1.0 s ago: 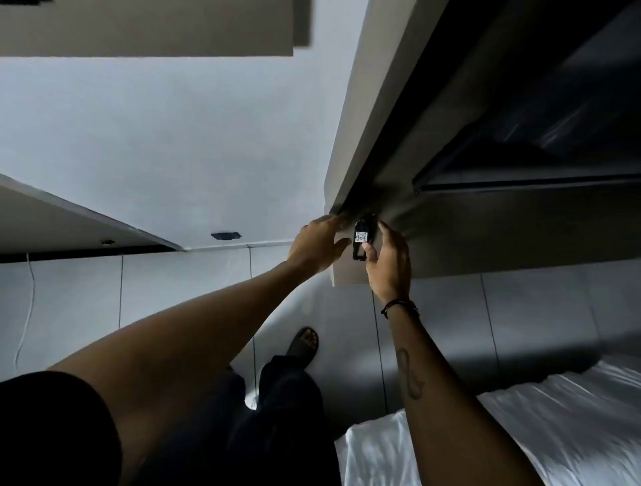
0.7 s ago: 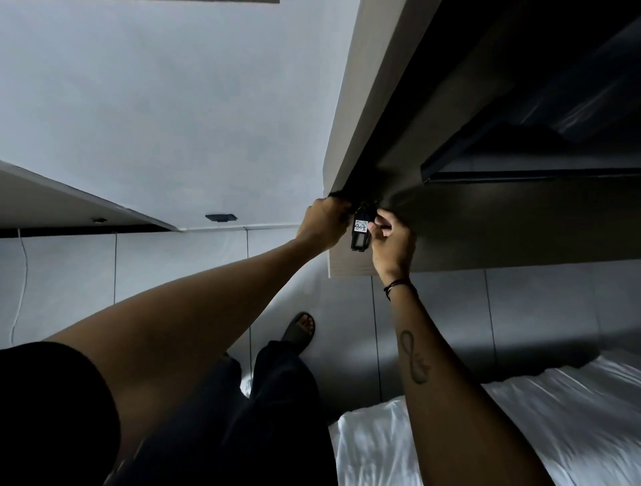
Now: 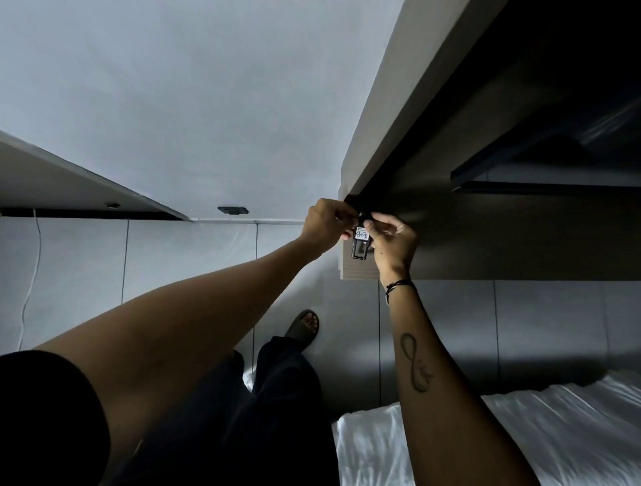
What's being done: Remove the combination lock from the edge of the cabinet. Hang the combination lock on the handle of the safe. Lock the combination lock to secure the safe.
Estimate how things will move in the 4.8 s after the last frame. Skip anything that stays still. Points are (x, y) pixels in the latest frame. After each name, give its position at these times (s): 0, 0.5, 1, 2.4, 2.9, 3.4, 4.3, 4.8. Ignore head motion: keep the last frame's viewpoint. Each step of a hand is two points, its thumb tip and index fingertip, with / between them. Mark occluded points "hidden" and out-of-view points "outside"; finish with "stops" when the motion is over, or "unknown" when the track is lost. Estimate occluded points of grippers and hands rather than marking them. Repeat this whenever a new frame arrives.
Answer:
black lock-like key fob with white label: (362, 235) (280, 226) (47, 126) hidden hidden hidden hidden hidden
left hand: (350, 224)/(352, 222) (268, 214)/(269, 210) (7, 107)/outside unknown
right hand: (366, 226)/(371, 219) (285, 213)/(288, 204) (51, 96)/(62, 81) unknown

